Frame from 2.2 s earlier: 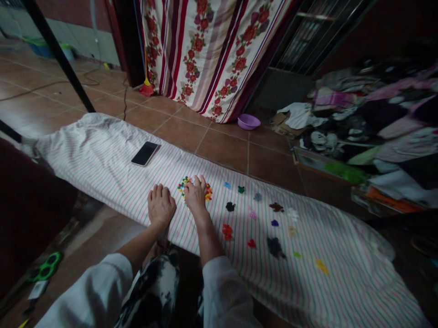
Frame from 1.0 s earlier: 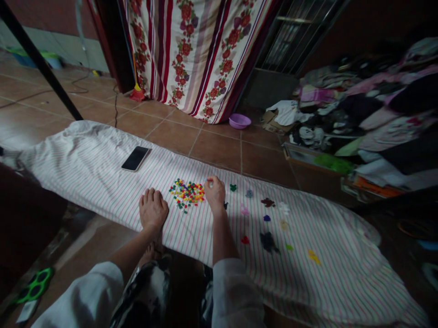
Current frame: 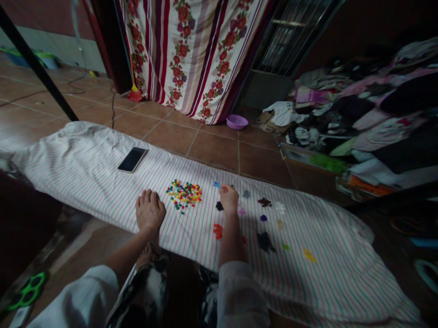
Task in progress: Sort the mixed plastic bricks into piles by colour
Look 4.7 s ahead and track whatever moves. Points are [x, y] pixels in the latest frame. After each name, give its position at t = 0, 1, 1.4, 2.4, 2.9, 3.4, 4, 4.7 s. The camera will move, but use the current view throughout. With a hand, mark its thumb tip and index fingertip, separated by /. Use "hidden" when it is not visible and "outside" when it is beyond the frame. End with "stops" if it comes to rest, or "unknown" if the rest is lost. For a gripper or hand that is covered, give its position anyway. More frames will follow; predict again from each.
small light blue brick: hidden hidden hidden hidden hidden [181, 184] [215, 183] [218, 185]
right hand: [223, 190]/[219, 187] [221, 187]/[217, 186] [221, 187]/[217, 185] [181, 187]/[179, 187] [179, 187]/[180, 187] [183, 184]/[182, 185] [216, 186]/[212, 183] [221, 188]/[217, 184]

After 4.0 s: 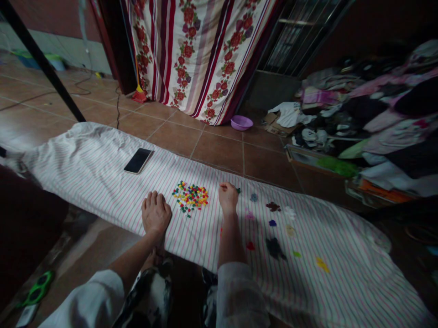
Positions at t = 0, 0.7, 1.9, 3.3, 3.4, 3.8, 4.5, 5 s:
small light blue brick: hidden hidden hidden hidden hidden [204, 182] [227, 188] [225, 186]
right hand: [223, 189]/[218, 186] [228, 191]/[223, 187] [177, 193]/[174, 192] [175, 195]/[173, 193] [175, 193]/[173, 192] [204, 182]/[202, 181] [230, 189]/[225, 184] [227, 191]/[221, 185]

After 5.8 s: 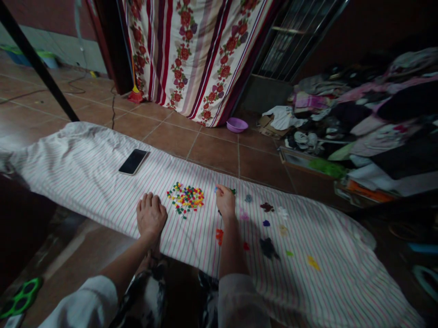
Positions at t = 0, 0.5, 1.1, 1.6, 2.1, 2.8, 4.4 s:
left hand: [159, 205]/[157, 197] [158, 205]/[157, 197] [167, 186]/[169, 182] [168, 187]/[169, 185] [169, 189]/[172, 186] unknown
right hand: [219, 191]/[214, 186] [207, 199]/[199, 190] [205, 204]/[199, 191] [199, 205]/[190, 196] [206, 197]/[199, 187] [196, 191]/[192, 190] [195, 187]/[194, 187]

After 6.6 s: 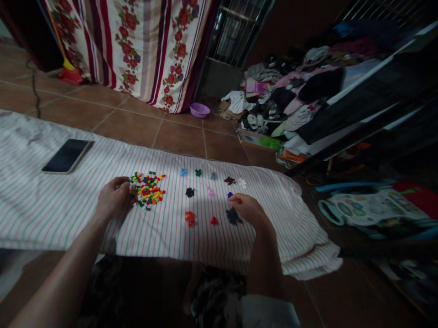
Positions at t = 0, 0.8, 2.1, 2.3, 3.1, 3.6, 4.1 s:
small black brick: hidden hidden hidden [152, 179] [189, 175] [193, 186] [192, 185]
right hand: [234, 204]/[229, 204] [160, 182]/[149, 179] [155, 181]/[154, 181] [154, 180]/[155, 180] [192, 178]/[188, 176] [200, 186]/[192, 186] [198, 186]/[190, 184]

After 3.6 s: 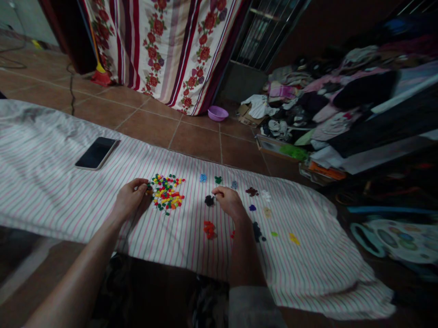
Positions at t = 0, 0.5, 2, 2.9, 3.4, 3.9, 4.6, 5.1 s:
small dark blue brick: hidden hidden hidden [192, 180] [228, 186] [256, 197] [256, 207] hidden
right hand: [220, 195]/[211, 194] [218, 195]/[210, 191] [164, 182]/[163, 181] [193, 181]/[189, 179] [228, 183]/[229, 182] [257, 198]/[256, 192] [259, 212]/[254, 205] [261, 210]/[254, 205]

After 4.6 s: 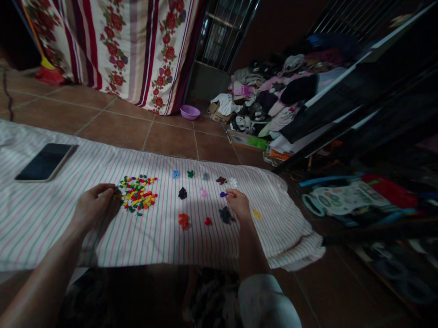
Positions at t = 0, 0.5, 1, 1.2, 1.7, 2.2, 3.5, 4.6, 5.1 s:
left hand: [111, 189]/[114, 190] [112, 191]/[115, 190] [112, 190]/[116, 188] [112, 189]/[117, 187] [101, 189]/[108, 187] stops
right hand: [228, 197]/[224, 192] [229, 194]/[224, 191] [195, 181]/[192, 178] [172, 181]/[169, 179] [136, 179]/[135, 178] [138, 179]/[134, 178] unknown

